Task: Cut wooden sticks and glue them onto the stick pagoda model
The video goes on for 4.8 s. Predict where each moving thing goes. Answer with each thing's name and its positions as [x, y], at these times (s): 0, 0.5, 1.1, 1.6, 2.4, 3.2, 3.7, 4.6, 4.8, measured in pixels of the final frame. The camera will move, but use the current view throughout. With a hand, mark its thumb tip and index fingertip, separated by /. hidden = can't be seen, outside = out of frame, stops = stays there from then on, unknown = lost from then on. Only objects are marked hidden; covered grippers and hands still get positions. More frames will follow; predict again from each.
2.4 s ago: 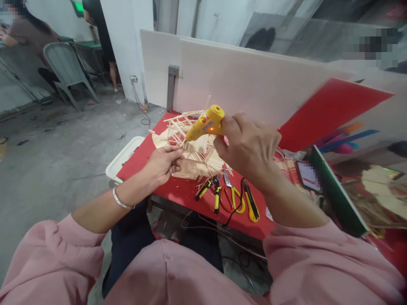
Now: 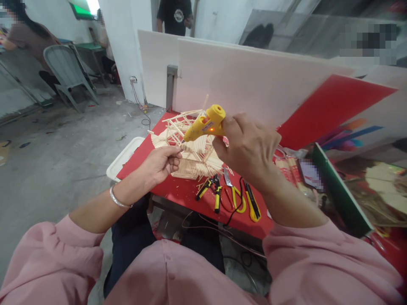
yellow hot glue gun: [207, 124] [208, 123] [211, 124] [223, 135] [267, 191] [250, 177] [259, 179] [262, 183] [262, 183]
left hand: [181, 150]/[180, 150] [181, 149]/[180, 150] [181, 149]/[180, 150] [179, 155]/[179, 150] [222, 203]/[217, 208] [228, 201]/[229, 204] [222, 194]/[221, 193] [205, 189]/[203, 188] [205, 190]/[204, 188]
right hand: [221, 134]/[219, 117] [221, 135]/[219, 117] [223, 134]/[223, 116] [222, 147]/[234, 129] [267, 201]/[261, 199] [249, 183]/[245, 183] [260, 183]/[265, 177] [217, 176]/[210, 175] [208, 170]/[207, 171]

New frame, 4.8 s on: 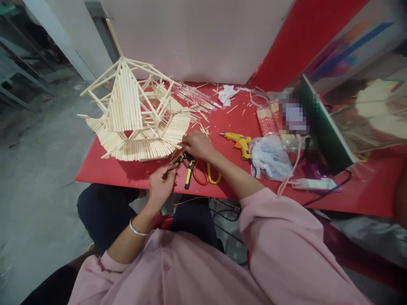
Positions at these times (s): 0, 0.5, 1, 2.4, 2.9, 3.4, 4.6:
short wooden stick: hidden [181, 153] [177, 178] [166, 178] [161, 176] [164, 174] [120, 143]
left hand: [176, 169]/[177, 167] [177, 168]/[176, 168] [178, 179]/[178, 180] [166, 181]/[167, 183] [161, 178]/[163, 178] [165, 178]/[165, 178] [128, 174]/[130, 174]
right hand: [181, 145]/[182, 146] [180, 152]/[181, 154] [182, 177]/[177, 177] [169, 179]/[164, 179] [166, 176]/[161, 175] [170, 176]/[163, 174] [123, 145]/[125, 140]

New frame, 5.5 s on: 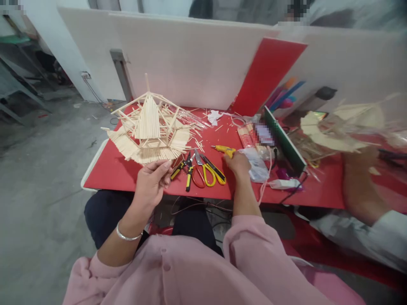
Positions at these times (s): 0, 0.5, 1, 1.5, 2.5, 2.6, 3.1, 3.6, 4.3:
yellow hot glue gun: [226, 152] [219, 145] [209, 135] [187, 114] [215, 135] [205, 124] [168, 119] [163, 124] [164, 126]
short wooden stick: [170, 162] [140, 151] [134, 144] [135, 147] [150, 157] [139, 149] [130, 142] [131, 146] [133, 146]
left hand: [172, 164]/[168, 163] [144, 152]/[141, 155] [137, 143]/[132, 147] [141, 147]/[136, 150] [155, 156]/[150, 161] [142, 149]/[138, 154] [132, 142]/[129, 147] [133, 145]/[131, 150] [133, 147]/[132, 150]

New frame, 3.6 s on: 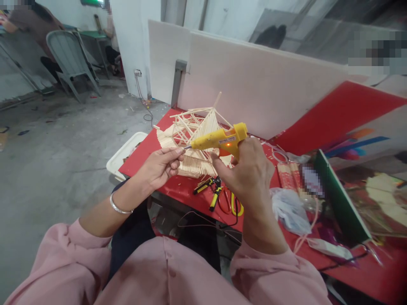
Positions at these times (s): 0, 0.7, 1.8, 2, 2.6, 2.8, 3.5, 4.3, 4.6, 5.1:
yellow hot glue gun: [223, 140] [223, 142] [231, 134] [229, 135] [227, 136] stops
left hand: [186, 150]/[182, 154] [185, 151]/[183, 154] [187, 146]/[185, 147] [189, 145]/[186, 146] [189, 146]/[183, 145] [189, 147]/[184, 142] stops
right hand: [215, 152]/[230, 142] [217, 154]/[232, 141] [224, 147]/[241, 133] [223, 147]/[240, 132] [222, 148]/[239, 133] [223, 148]/[238, 133] stops

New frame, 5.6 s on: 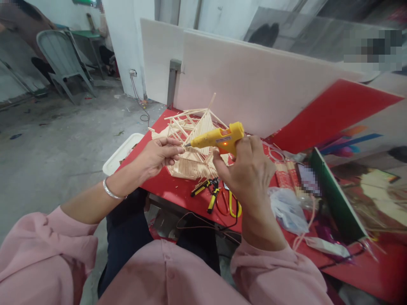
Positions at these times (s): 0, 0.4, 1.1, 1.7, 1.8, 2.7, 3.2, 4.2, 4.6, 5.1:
right hand: [218, 150]/[232, 139] [221, 152]/[230, 138] [225, 151]/[230, 142] [226, 151]/[230, 141] [226, 151]/[230, 140] [228, 149]/[231, 135] stops

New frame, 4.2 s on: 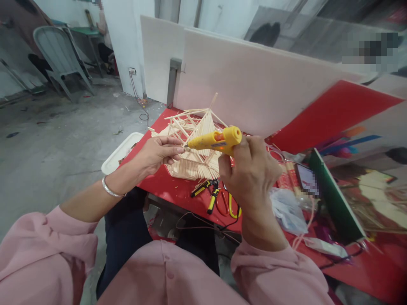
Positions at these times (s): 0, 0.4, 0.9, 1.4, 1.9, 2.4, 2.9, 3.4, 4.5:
yellow hot glue gun: [218, 141] [218, 141] [220, 139] [217, 140] [215, 137] [213, 133] [216, 137] [211, 133] [234, 125]
left hand: [187, 150]/[181, 144] [186, 150]/[181, 144] [187, 152]/[182, 147] [188, 154]/[186, 146] [182, 153]/[178, 142] [175, 156]/[172, 145] [168, 162]/[164, 153] [166, 165]/[162, 157] [162, 169]/[160, 164]
right hand: [228, 153]/[233, 131] [228, 153]/[233, 131] [229, 152]/[233, 133] [226, 150]/[232, 130] [224, 148]/[229, 130] [222, 148]/[227, 127] [224, 149]/[232, 131] [222, 145]/[227, 130] [232, 138]/[246, 125]

